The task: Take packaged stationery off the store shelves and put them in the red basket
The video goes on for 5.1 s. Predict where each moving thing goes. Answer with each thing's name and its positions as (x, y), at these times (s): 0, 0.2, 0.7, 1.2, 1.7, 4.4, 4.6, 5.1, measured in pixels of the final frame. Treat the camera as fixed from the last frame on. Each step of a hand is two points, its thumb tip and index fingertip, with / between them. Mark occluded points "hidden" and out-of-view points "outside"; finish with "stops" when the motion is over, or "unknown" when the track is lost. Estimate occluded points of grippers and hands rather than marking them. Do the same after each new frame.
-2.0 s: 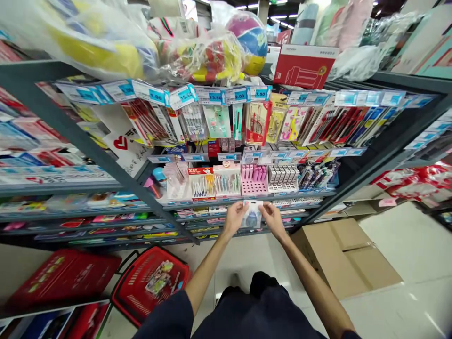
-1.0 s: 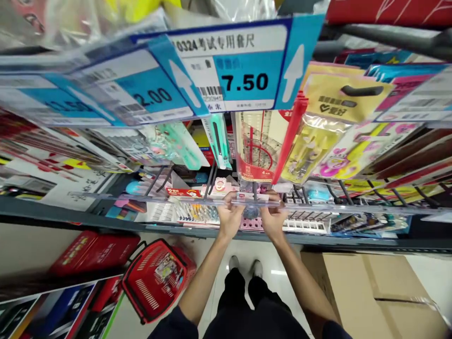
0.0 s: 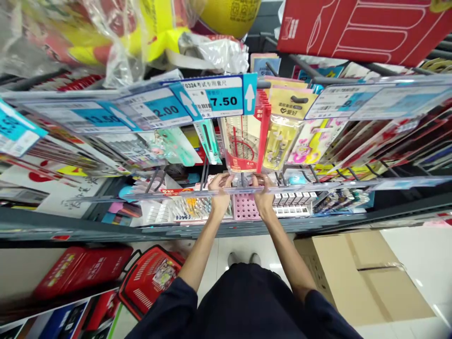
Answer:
round pink tub: hidden hidden hidden hidden hidden (144, 299) (94, 320) outside
left hand: (233, 176)/(232, 174) (233, 173)/(233, 172) (219, 227)/(220, 226) (219, 237)/(224, 229) (228, 201)/(232, 204) (114, 326)/(125, 323) (75, 333)/(94, 324) outside
right hand: (255, 176)/(253, 175) (254, 174)/(252, 172) (255, 220)/(254, 218) (254, 218)/(253, 210) (254, 207)/(251, 211) (141, 297)/(148, 291) (92, 319)/(103, 308) outside

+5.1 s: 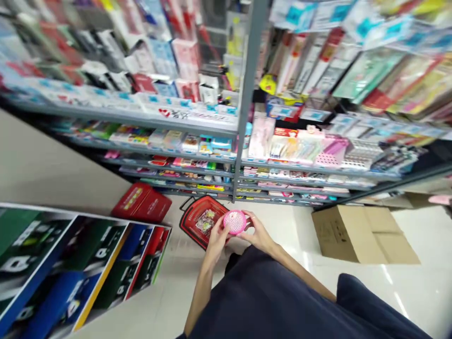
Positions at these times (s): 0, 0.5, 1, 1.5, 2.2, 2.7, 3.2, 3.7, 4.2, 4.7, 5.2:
round pink tub: (234, 222) (335, 243) (394, 238) (412, 228) (409, 217) (325, 208) (291, 207) (286, 197) (286, 188) stops
left hand: (230, 223)/(229, 214) (336, 254)/(324, 231) (399, 250)/(374, 226) (420, 239)/(397, 217) (410, 229)/(393, 210) (326, 215)/(317, 204) (291, 212)/(288, 204) (286, 201)/(284, 194) unknown
right hand: (237, 236)/(241, 212) (341, 255)/(337, 233) (404, 249)/(393, 235) (421, 237)/(410, 224) (421, 222)/(403, 210) (332, 212)/(329, 207) (294, 211)/(293, 205) (286, 201)/(288, 194) (288, 190)/(288, 188) (288, 190)/(287, 189) (294, 199)/(292, 197)

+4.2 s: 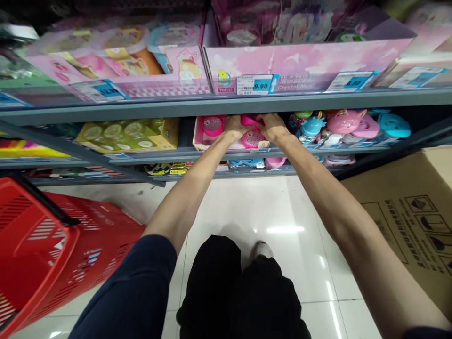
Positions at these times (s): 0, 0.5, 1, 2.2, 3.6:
right hand: (257, 125)/(259, 121) (257, 125)/(257, 126) (269, 139)/(263, 137) (270, 149)/(269, 149) (268, 145)/(272, 147)

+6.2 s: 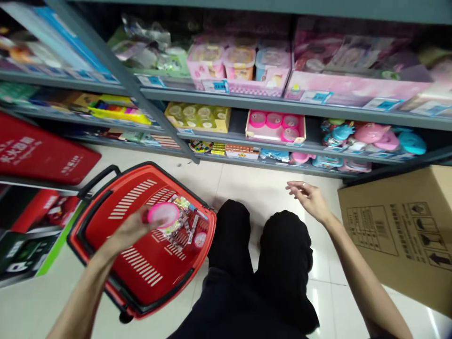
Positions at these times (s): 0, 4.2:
round pink tub: (200, 240) (193, 229)

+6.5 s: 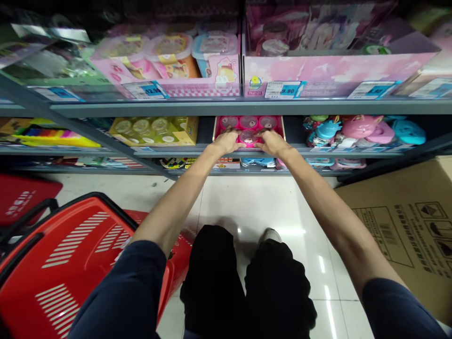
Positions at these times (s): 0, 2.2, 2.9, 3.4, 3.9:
round pink tub: (247, 137) (242, 128) hidden hidden hidden
left hand: (249, 148)/(244, 134) outside unknown
right hand: (253, 145)/(254, 137) (330, 232)/(319, 222) unknown

